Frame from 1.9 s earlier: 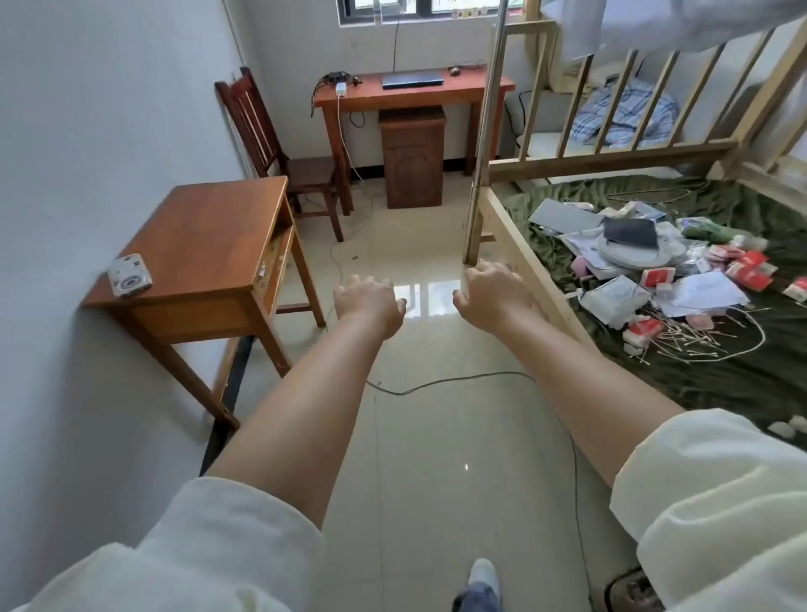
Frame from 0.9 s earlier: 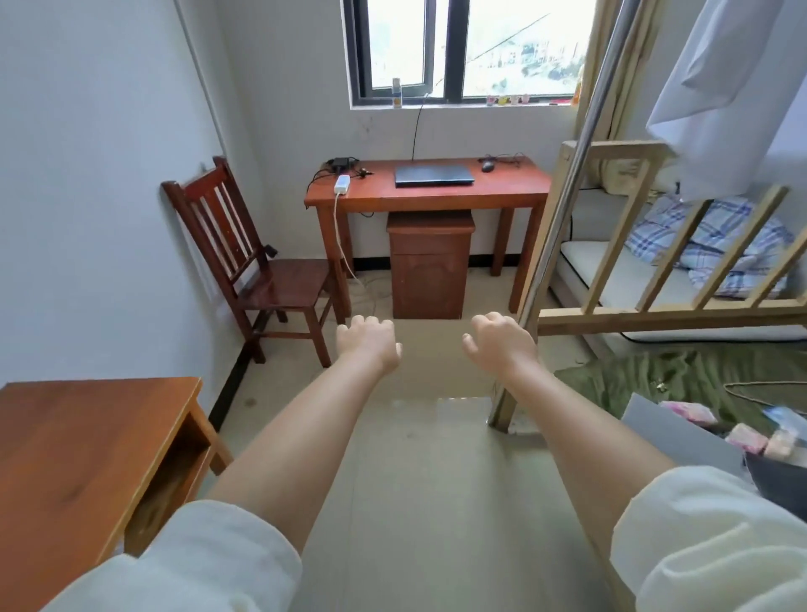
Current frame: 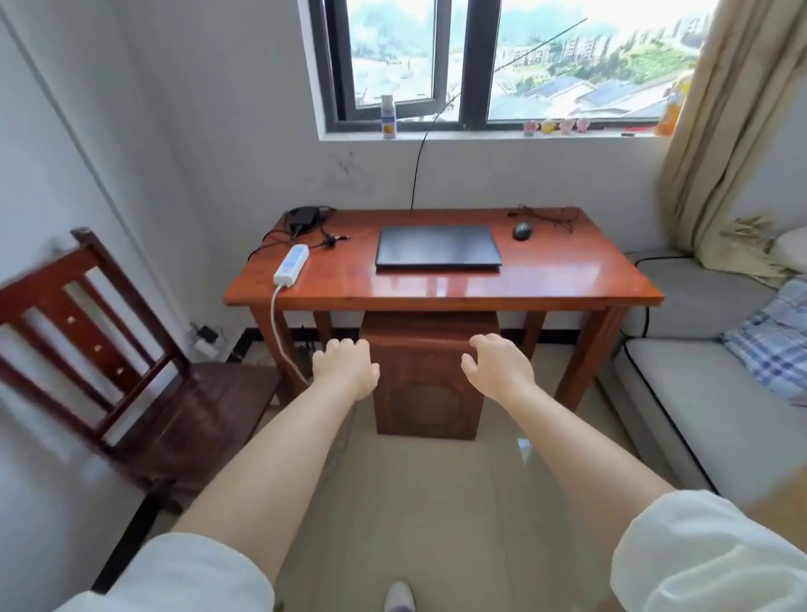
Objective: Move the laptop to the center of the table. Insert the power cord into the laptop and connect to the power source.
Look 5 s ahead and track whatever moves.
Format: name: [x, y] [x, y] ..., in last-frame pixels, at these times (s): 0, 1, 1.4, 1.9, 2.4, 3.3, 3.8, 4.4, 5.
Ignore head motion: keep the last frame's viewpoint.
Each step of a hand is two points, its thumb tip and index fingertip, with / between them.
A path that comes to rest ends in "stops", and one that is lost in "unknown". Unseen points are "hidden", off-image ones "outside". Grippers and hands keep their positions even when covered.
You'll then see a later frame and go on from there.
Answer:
black charger cable with barrel connector: [330, 237] [330, 237] [330, 237] [330, 237] [330, 237] [338, 238] [360, 233] [366, 237] [369, 240]
left hand: [375, 359]/[357, 353] [390, 243]/[377, 245] [389, 240]/[374, 253] [383, 247]/[367, 260] [380, 242]/[366, 247] [330, 240]/[333, 241] [359, 230]/[362, 234] [363, 235]/[364, 239] [367, 237]/[366, 242]
right hand: [465, 350]/[473, 343] [474, 245]/[492, 246] [473, 241]/[491, 248] [471, 247]/[488, 253] [448, 241]/[456, 238] [380, 238]/[387, 234] stops

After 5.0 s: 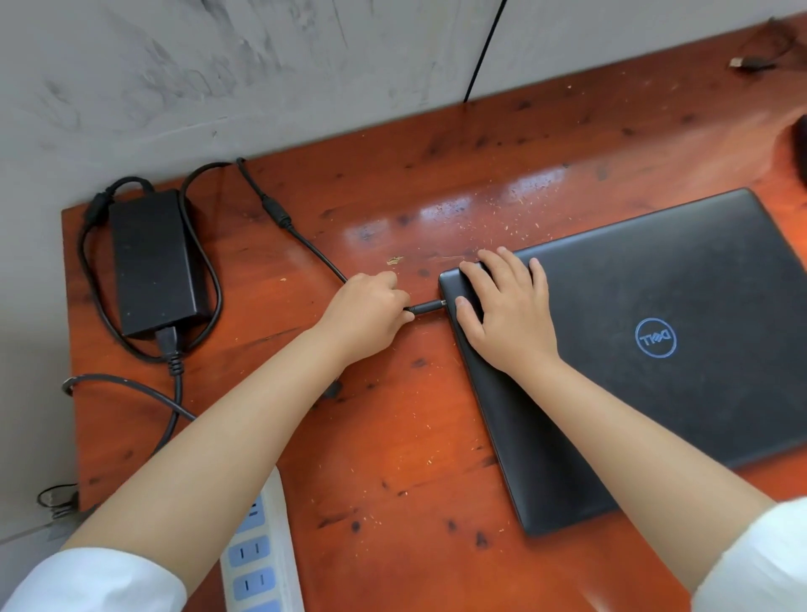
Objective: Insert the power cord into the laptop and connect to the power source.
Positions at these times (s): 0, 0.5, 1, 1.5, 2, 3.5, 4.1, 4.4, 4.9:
black power cord with three-pin plug: [332, 389] [332, 389] [332, 389] [301, 391] [263, 393] [188, 558] [218, 544] stops
left hand: [414, 303]/[405, 297] [417, 309]/[397, 311] [420, 308]/[398, 311] [387, 337]/[341, 278] [273, 396]/[245, 378] [207, 498]/[195, 501] [236, 495]/[219, 494] [242, 503]/[202, 514] [241, 494]/[213, 526]
right hand: [463, 297]/[467, 268] [471, 298]/[471, 272] [472, 297]/[472, 274] [475, 291]/[472, 268] [416, 391]/[405, 367] [339, 416]/[339, 392] [337, 411]/[337, 392] [343, 415]/[339, 391] [327, 420]/[338, 396]

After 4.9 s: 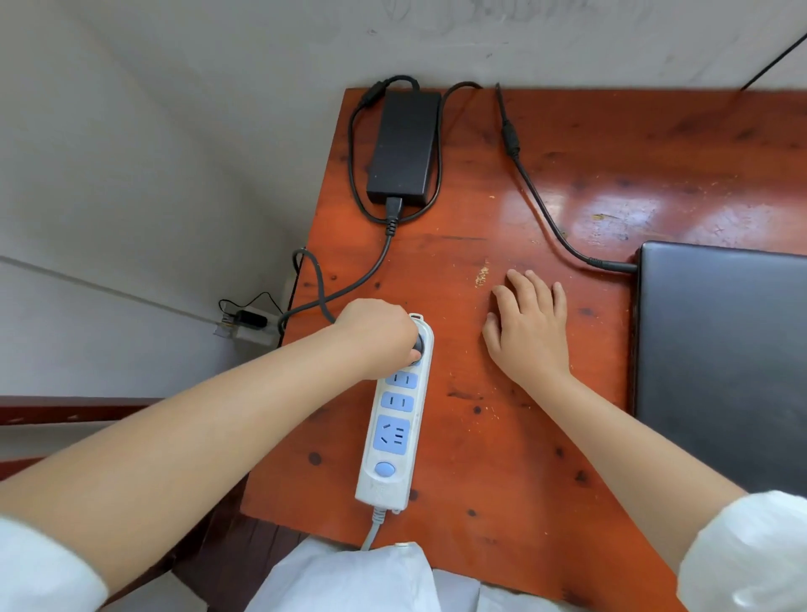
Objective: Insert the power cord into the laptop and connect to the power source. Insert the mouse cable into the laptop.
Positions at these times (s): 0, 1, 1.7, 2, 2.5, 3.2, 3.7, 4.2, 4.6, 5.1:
left hand: [414, 337]/[389, 347] outside outside outside outside outside outside outside outside outside
right hand: [492, 319]/[499, 311] outside outside outside outside outside outside outside outside outside

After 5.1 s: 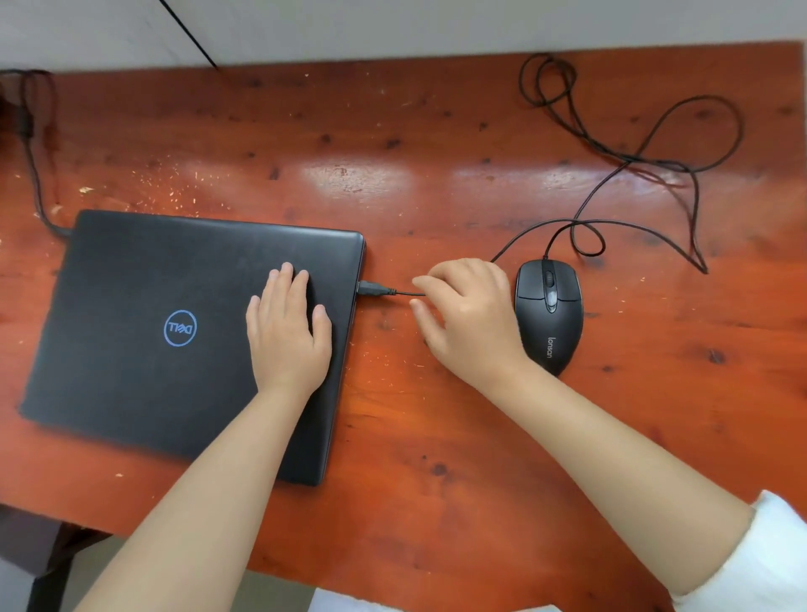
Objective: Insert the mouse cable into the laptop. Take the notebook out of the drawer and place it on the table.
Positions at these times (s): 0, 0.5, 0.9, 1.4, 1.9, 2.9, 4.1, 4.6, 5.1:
black computer mouse: [550, 313] [489, 360] [450, 423] [441, 461] stops
wooden cabinet drawer: hidden hidden hidden [291, 453] [291, 453] [274, 465] [233, 552] [218, 568] [218, 568]
grey ring notebook with clasp: hidden hidden hidden hidden hidden hidden [230, 530] [259, 493] [265, 483]
left hand: [311, 306]/[298, 273] [319, 306]/[300, 267] [249, 379]/[242, 334] [83, 585]/[90, 533] [124, 547]/[125, 514] [207, 466]/[165, 440] [198, 543]/[205, 519] [236, 487]/[237, 462] [238, 479]/[239, 455]
right hand: [422, 295]/[425, 288] [463, 383]/[476, 348] [417, 431]/[449, 394] outside/[226, 584] [265, 574]/[296, 559] [321, 483]/[377, 491] [289, 542]/[298, 550] [295, 515]/[303, 504] [294, 496]/[319, 483]

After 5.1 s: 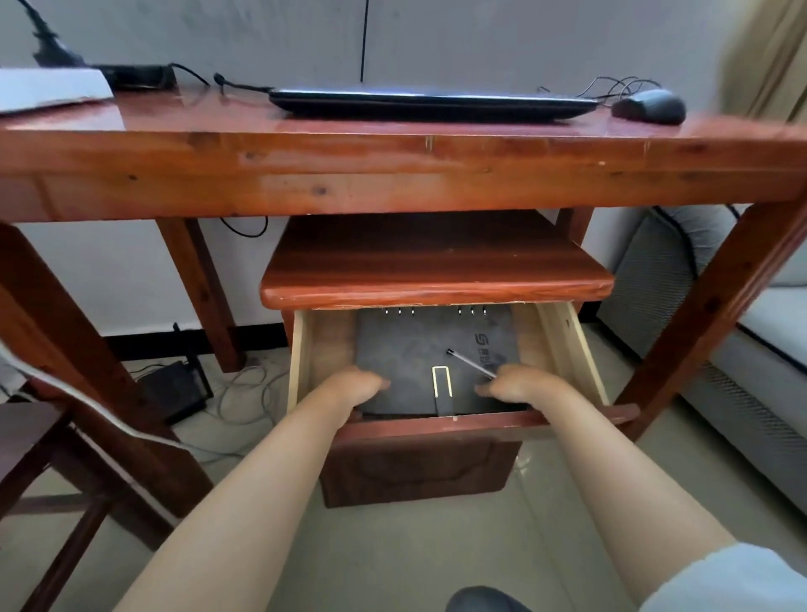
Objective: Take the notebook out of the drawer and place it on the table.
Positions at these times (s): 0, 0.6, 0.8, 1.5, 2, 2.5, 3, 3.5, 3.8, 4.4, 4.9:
wooden cabinet drawer: [448, 404] [448, 404] [448, 404] [448, 404] [456, 401] [448, 345] [535, 316] [535, 316] [535, 316] hidden hidden
grey ring notebook with clasp: [438, 360] [441, 357] [450, 370] [428, 266] [426, 256] [422, 238] [419, 249] [414, 282] [372, 337] outside outside
slim pen: [477, 366] [533, 357] [556, 363] [553, 266] [477, 507] [442, 392] [504, 353] [539, 324] [532, 300] [290, 2] outside
left hand: [387, 382]/[368, 377] [405, 393]/[388, 328] [415, 400]/[386, 381] [371, 318]/[360, 292] [401, 291]/[398, 255] [396, 260]/[379, 243] [386, 276]/[372, 256] [367, 266]/[353, 251] [326, 294]/[305, 320] outside outside
right hand: [474, 384]/[491, 380] [492, 370]/[509, 376] [515, 369]/[527, 376] [513, 259]/[519, 278] [478, 497]/[481, 440] [449, 390]/[450, 343] [495, 355]/[488, 334] [502, 299]/[492, 300] [484, 301]/[489, 297] [246, 47]/[248, 7] outside

